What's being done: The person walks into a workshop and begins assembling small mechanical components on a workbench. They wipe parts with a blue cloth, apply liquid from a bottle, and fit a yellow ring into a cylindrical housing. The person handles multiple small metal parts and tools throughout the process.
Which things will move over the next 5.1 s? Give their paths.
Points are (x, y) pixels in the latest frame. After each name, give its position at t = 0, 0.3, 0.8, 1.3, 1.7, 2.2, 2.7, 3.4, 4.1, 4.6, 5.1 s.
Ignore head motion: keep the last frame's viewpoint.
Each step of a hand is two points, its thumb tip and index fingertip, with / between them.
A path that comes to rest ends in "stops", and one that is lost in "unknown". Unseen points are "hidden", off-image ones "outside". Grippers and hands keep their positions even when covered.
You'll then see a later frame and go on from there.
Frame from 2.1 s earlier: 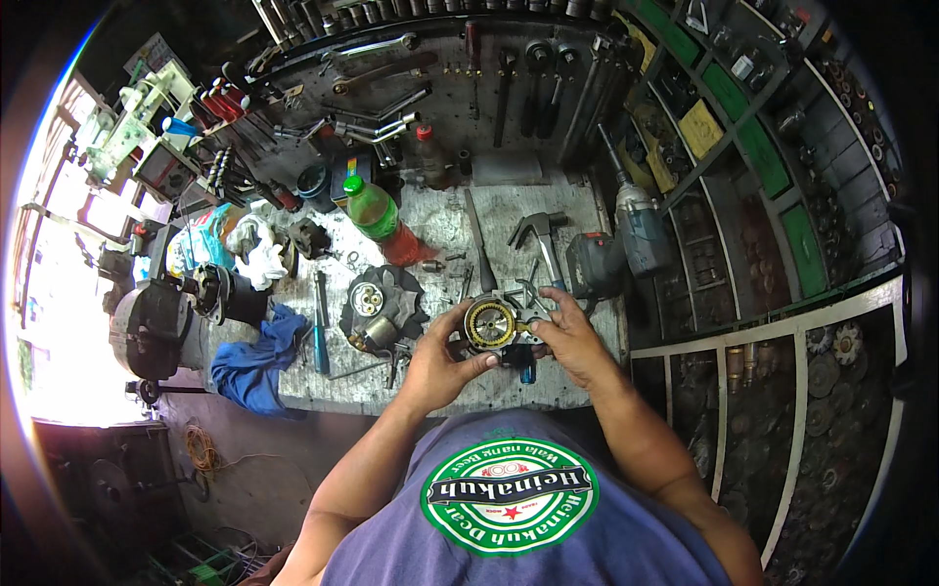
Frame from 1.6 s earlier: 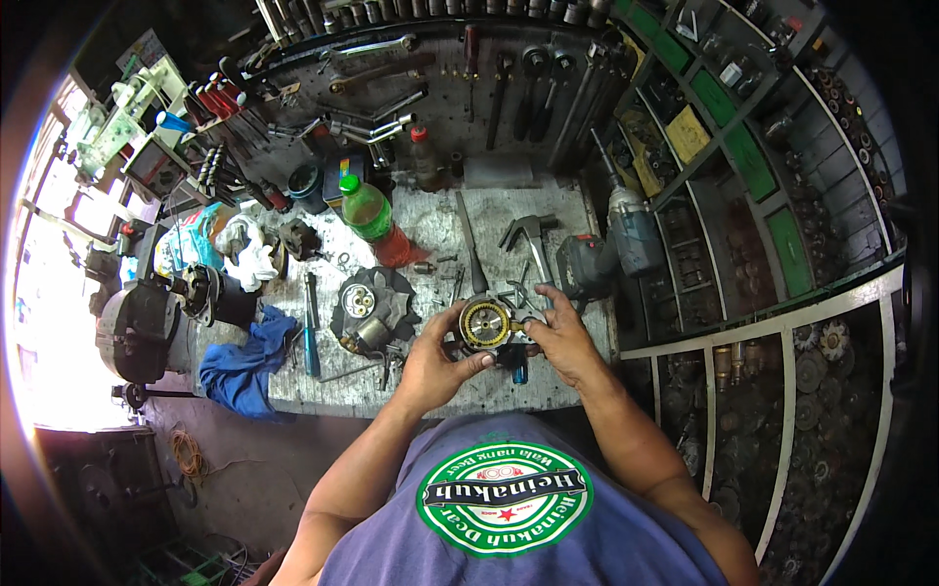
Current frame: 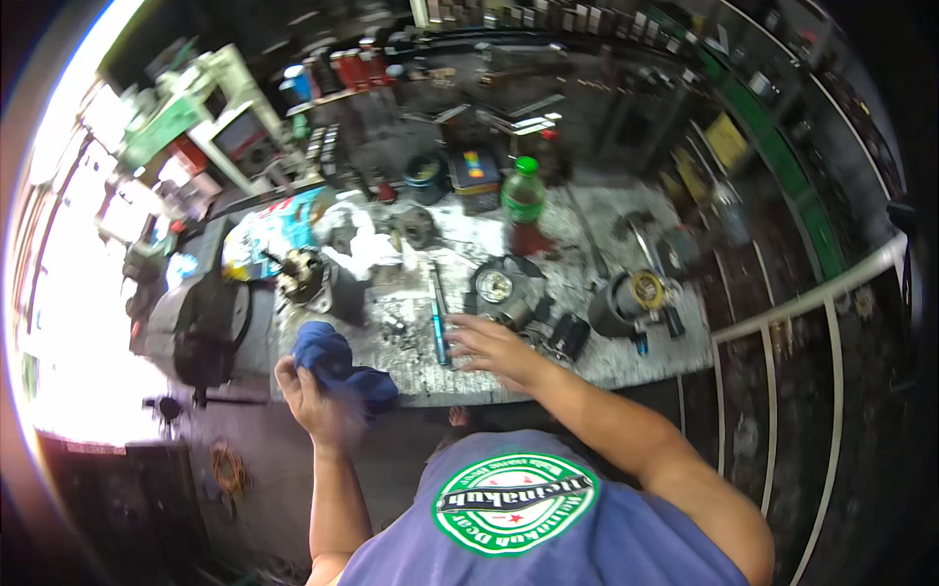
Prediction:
blue cloth: (337, 369) (355, 358) (314, 356) (272, 361) (327, 342) (319, 354) stops
small metal insert: hidden hidden hidden hidden hidden hidden (576, 244) (673, 285) hidden hidden hidden
left hand: (310, 373)/(305, 360) (348, 334)/(344, 325) (246, 348)/(266, 332) (227, 347)/(234, 335) (310, 336)/(297, 321) (570, 288)/(579, 268) (579, 256)/(576, 241) (654, 319)/(641, 249) (641, 332)/(624, 260) (641, 333)/(624, 262) (632, 336)/(615, 264)
right hand: (474, 336)/(459, 322) (356, 315)/(333, 343) (457, 349)/(451, 328) (452, 376)/(446, 356) (547, 340)/(540, 314) (715, 289)/(715, 266) (719, 306)/(721, 282) (676, 298)/(674, 275) (664, 296)/(661, 278) (659, 298)/(657, 283) (644, 290)/(643, 276)

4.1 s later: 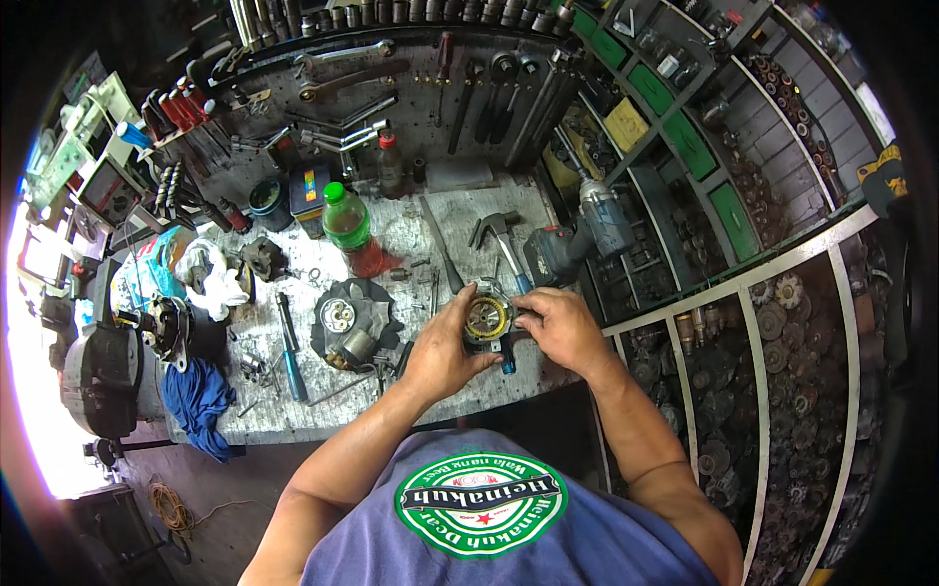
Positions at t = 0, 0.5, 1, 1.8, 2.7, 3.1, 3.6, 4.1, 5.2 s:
left hand: (496, 360)/(467, 283) (496, 361)/(467, 286) (487, 365)/(460, 288) (478, 370)/(445, 293) (327, 342)/(324, 330) (324, 334)/(321, 320) (351, 326)/(349, 324) (351, 322)/(340, 328) (342, 341)/(338, 331)
right hand: (518, 320)/(515, 299) (512, 323)/(510, 306) (497, 314)/(501, 294) (511, 313)/(504, 294) (381, 345)/(371, 335) (357, 305)/(346, 301) (374, 316)/(370, 297) (485, 327)/(481, 311) (511, 299)/(508, 281)

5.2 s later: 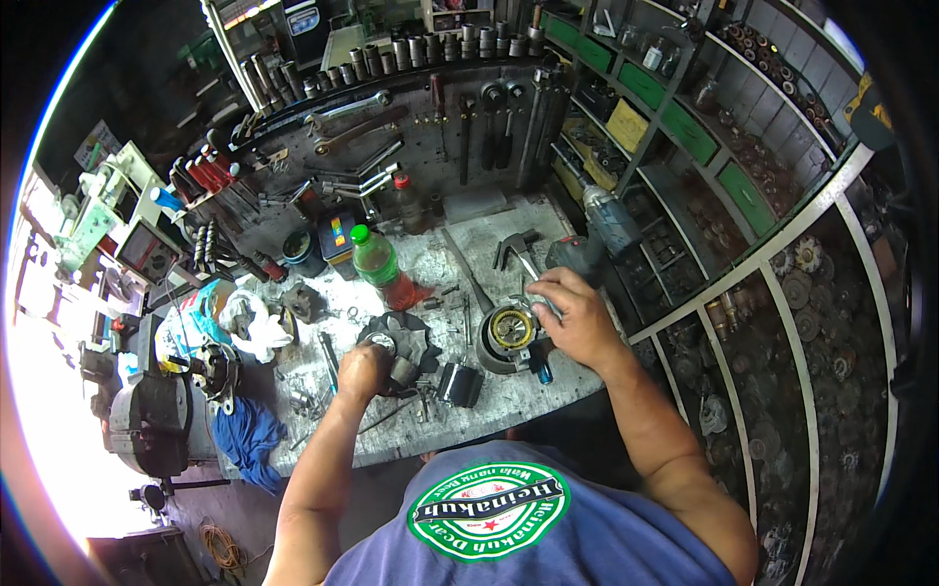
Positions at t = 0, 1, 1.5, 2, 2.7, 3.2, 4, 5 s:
left hand: (386, 372)/(380, 364) (442, 362)/(438, 354) (368, 364)/(363, 359) (390, 352)/(387, 347) (505, 343)/(513, 331) (496, 347)/(508, 335) (504, 344)/(512, 331) (373, 387)/(350, 360)
right hand: (534, 310)/(528, 293) (519, 326)/(519, 309) (528, 326)/(523, 315) (562, 329)/(560, 313) (593, 328)/(594, 315) (595, 324)/(595, 311) (582, 336)/(582, 323) (417, 411)/(389, 380)

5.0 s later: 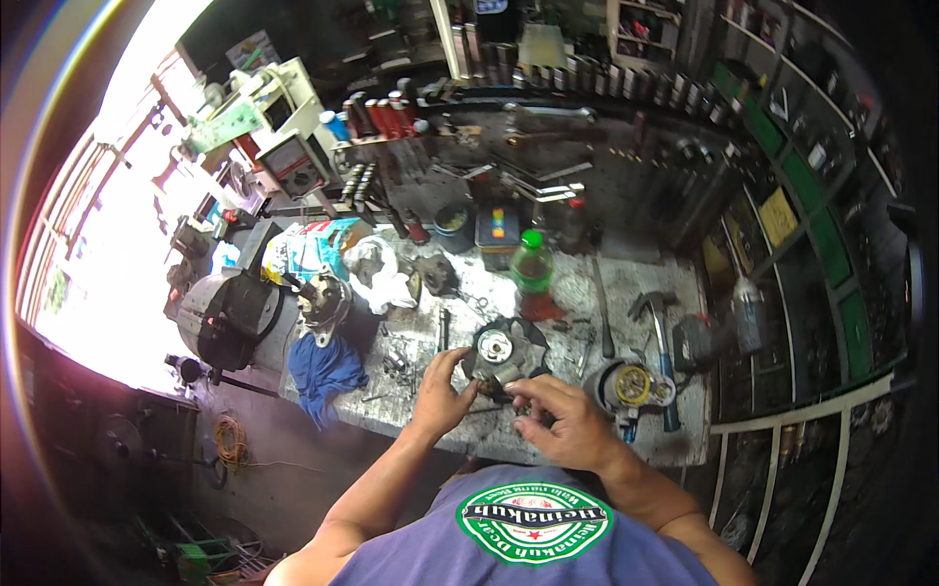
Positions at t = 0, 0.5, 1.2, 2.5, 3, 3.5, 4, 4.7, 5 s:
round blue grease tub: (453, 227) (453, 227) (450, 309) (475, 368) (465, 384) (467, 386) (457, 392) (471, 397) (469, 395)
left hand: (476, 381)/(466, 348) (471, 247)/(431, 202) (462, 338)/(426, 295) (481, 394)/(448, 341) (472, 408)/(437, 357) (473, 409)/(440, 358) (463, 413)/(427, 365) (475, 420)/(443, 369) (473, 418)/(441, 367)
right hand: (520, 425)/(510, 388) (471, 407)/(469, 367) (489, 416)/(482, 359) (596, 428)/(627, 382) (607, 430)/(630, 383) (608, 433)/(631, 385) (607, 420)/(637, 367) (614, 423)/(638, 369) (611, 429)/(648, 380)

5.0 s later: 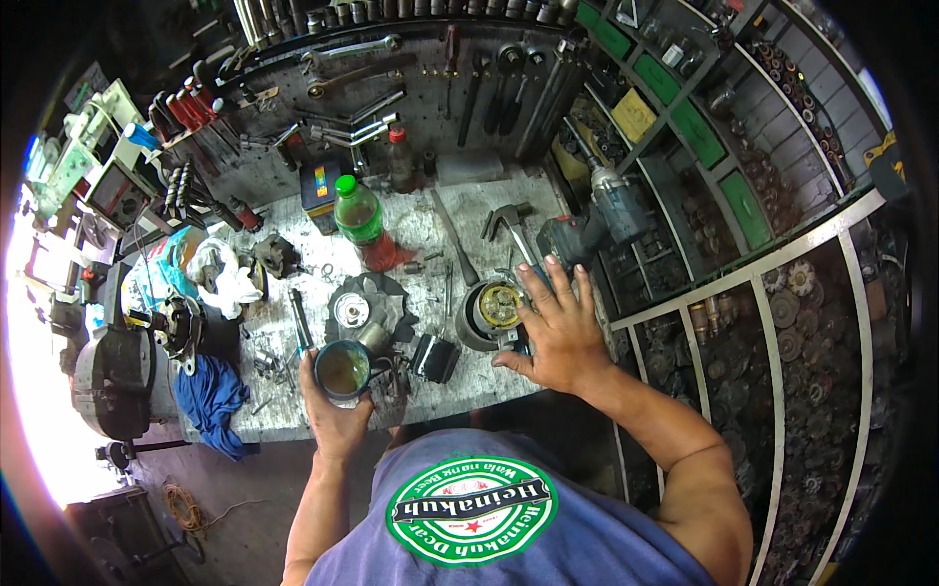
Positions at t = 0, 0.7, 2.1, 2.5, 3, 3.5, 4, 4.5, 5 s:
round blue grease tub: (342, 371) (343, 370) (393, 368) (362, 362) (373, 363) (377, 372) (374, 376) (378, 374) (381, 369)
left hand: (357, 392)/(302, 352) (357, 390)/(304, 350) (397, 394)/(381, 354) (371, 388)/(333, 336) (386, 388)/(345, 338) (387, 397)/(348, 346) stops
right hand: (496, 359)/(521, 297) (490, 359)/(489, 308) (431, 425)/(417, 371) (511, 354)/(519, 290) (506, 354)/(524, 295) (503, 355)/(503, 288) (517, 346)/(503, 295) (527, 347)/(499, 299) (531, 354)/(514, 311)

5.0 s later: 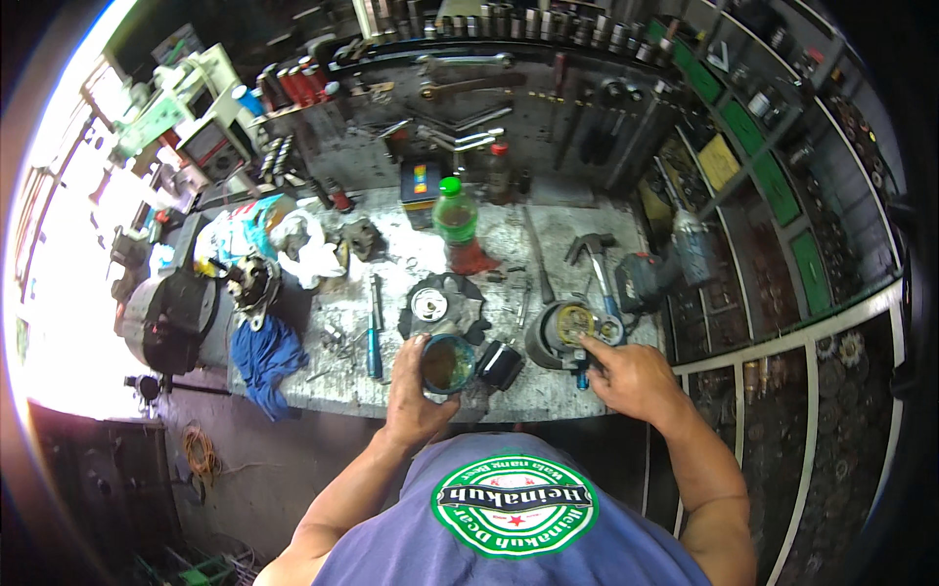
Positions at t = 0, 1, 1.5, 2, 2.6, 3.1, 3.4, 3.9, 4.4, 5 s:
blue cloth: (266, 360) (266, 360) (266, 360) (269, 342) (312, 385) (336, 503) (426, 500) (331, 483) (358, 485) (411, 506)
round blue grease tub: (446, 365) (368, 190) (375, 192) stops
black cylindrical solenoid: (499, 365) (499, 365) (499, 365) (499, 365) (499, 365) (499, 365) (499, 365) (501, 345) (497, 409) (425, 426)
left hand: (451, 392)/(419, 336) (379, 182)/(326, 172) (333, 305)/(317, 278) (257, 351)/(252, 347) (317, 417)/(292, 397) (277, 511)/(300, 471) (355, 510)/(380, 464) (351, 479)/(329, 456) (410, 477)/(397, 478) (456, 464)/(431, 452)
right hand: (592, 376)/(585, 334) (506, 422)/(511, 366) (500, 424)/(512, 368) (392, 396)/(371, 349) (307, 426)/(279, 422) (387, 503)/(351, 480) (439, 461)/(420, 436) (485, 341)/(506, 357) (506, 392)/(484, 406) (460, 442)/(443, 413)

